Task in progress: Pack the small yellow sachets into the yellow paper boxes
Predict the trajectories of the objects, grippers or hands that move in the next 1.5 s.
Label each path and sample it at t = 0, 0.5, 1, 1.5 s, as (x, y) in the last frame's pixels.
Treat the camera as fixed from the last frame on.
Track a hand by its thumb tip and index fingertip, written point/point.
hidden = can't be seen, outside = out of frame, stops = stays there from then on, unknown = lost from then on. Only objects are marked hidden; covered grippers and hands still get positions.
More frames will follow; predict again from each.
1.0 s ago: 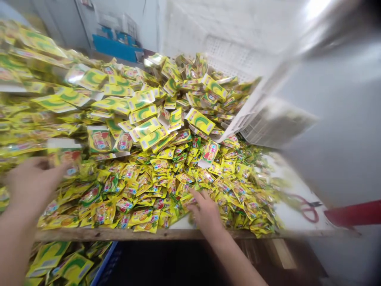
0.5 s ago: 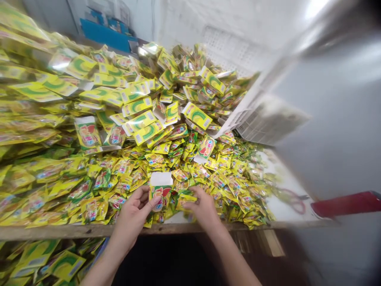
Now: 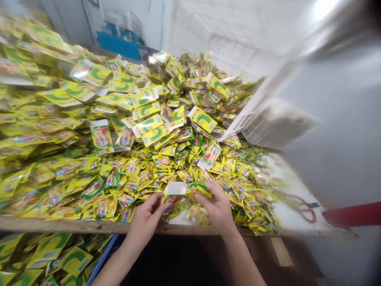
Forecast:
yellow paper box: (174, 199) (174, 205) (172, 204) (178, 207)
small bunch of yellow-green sachets: (198, 191) (177, 197) (174, 199) hidden
left hand: (169, 204)/(169, 196) (175, 211)/(177, 206) (178, 209)/(179, 206) (182, 210)/(183, 199)
right hand: (194, 196)/(194, 192) (187, 204)/(181, 201) (183, 201)/(180, 201) (181, 211)/(181, 210)

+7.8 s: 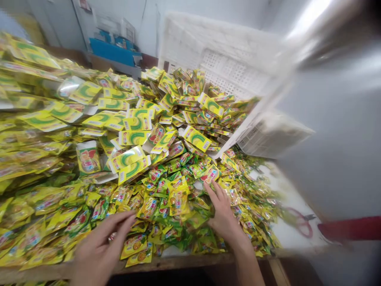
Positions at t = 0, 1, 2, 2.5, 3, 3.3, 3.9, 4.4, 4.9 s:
yellow paper box: (135, 169) (135, 169) (136, 167) (157, 233) (161, 240) (163, 238) (167, 241) (170, 241) (167, 238)
small bunch of yellow-green sachets: hidden (190, 213) (180, 215) (184, 215) (167, 230) hidden hidden hidden hidden
right hand: (206, 218)/(206, 184) (202, 208)/(202, 214) (179, 224)/(180, 224) (178, 216)/(177, 212) (168, 237)/(163, 238) (166, 232)/(162, 233) (172, 243)/(170, 240) (174, 241)/(172, 239) (169, 244)/(169, 245)

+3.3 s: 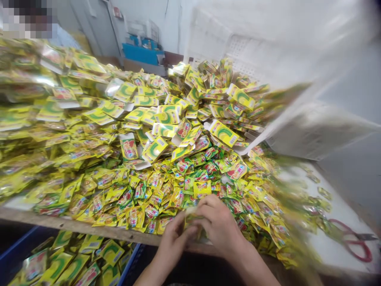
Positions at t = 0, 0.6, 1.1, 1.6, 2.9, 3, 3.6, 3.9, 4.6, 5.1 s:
yellow paper box: (192, 222) (195, 225) (197, 227) (194, 223) (198, 223) (201, 225) (198, 224) (199, 225) (197, 226) (195, 225)
left hand: (196, 227)/(197, 215) (199, 230)/(199, 220) (201, 230)/(201, 219) (198, 230)/(200, 219) (198, 226)/(200, 215) (194, 222)/(199, 215) (196, 218)/(199, 212) (197, 220)/(204, 217) (191, 230)/(201, 222) (195, 227)/(199, 217)
right hand: (195, 217)/(192, 218) (200, 229)/(199, 225) (201, 226)/(199, 225) (196, 228)/(197, 229) (207, 224)/(201, 220) (212, 220)/(207, 218) (203, 219)/(202, 214) (203, 219)/(203, 218) (205, 228)/(200, 225) (204, 226)/(202, 227)

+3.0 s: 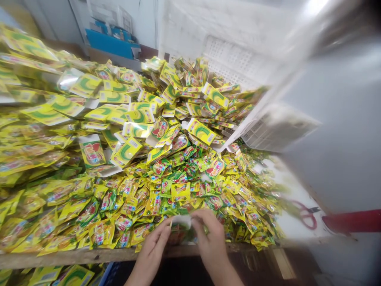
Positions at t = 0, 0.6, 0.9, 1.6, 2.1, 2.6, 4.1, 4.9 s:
yellow paper box: (180, 230) (177, 228) (178, 229) (176, 231) (174, 230) (174, 230) (172, 231) (179, 223)
left hand: (173, 228)/(178, 219) (174, 223)/(177, 216) (176, 225)/(182, 220) (170, 236)/(180, 226) (174, 232)/(179, 221) (174, 233)/(178, 218) (174, 235)/(177, 221) (179, 220)/(182, 210)
right hand: (190, 222)/(186, 221) (181, 223)/(181, 218) (182, 223)/(182, 221) (183, 232)/(178, 230) (183, 230)/(180, 232) (186, 224)/(182, 227) (185, 233)/(177, 233) (219, 185)/(214, 179)

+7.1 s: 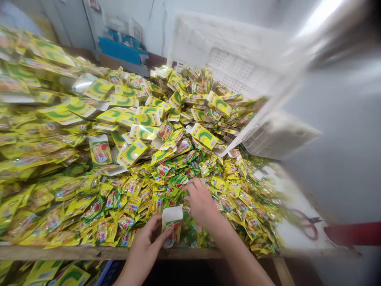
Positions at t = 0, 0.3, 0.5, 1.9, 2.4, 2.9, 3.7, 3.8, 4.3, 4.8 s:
small green and yellow sachets: (187, 193) (180, 211) (184, 213) hidden hidden hidden hidden hidden hidden hidden
small bunch of yellow sachets: hidden hidden hidden hidden hidden hidden hidden hidden (238, 193) (221, 201)
left hand: (172, 227)/(173, 215) (174, 228)/(175, 221) (174, 230)/(176, 222) unknown
right hand: (191, 195)/(186, 192) (186, 216)/(177, 209) (193, 212)/(186, 203) unknown

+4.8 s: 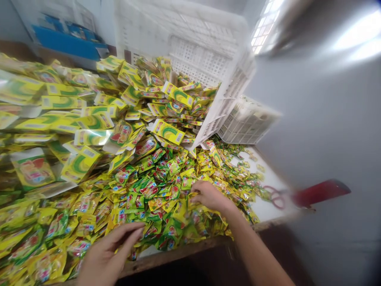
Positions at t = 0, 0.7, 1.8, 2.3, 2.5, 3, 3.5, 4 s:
yellow paper box: (122, 159) (122, 159) (111, 216) (140, 241) (138, 239) (139, 237) (138, 244) (138, 243)
small bunch of yellow sachets: (192, 199) (167, 218) hidden (145, 225) (144, 226) hidden hidden hidden
left hand: (141, 233)/(140, 225) (163, 210)/(171, 213) (113, 206)/(118, 200) (141, 243)/(145, 239) (138, 240)/(144, 232) (141, 245)/(146, 233) (133, 244)/(141, 231) (136, 236)/(139, 226)
right hand: (193, 200)/(193, 197) (167, 220)/(165, 210) unknown

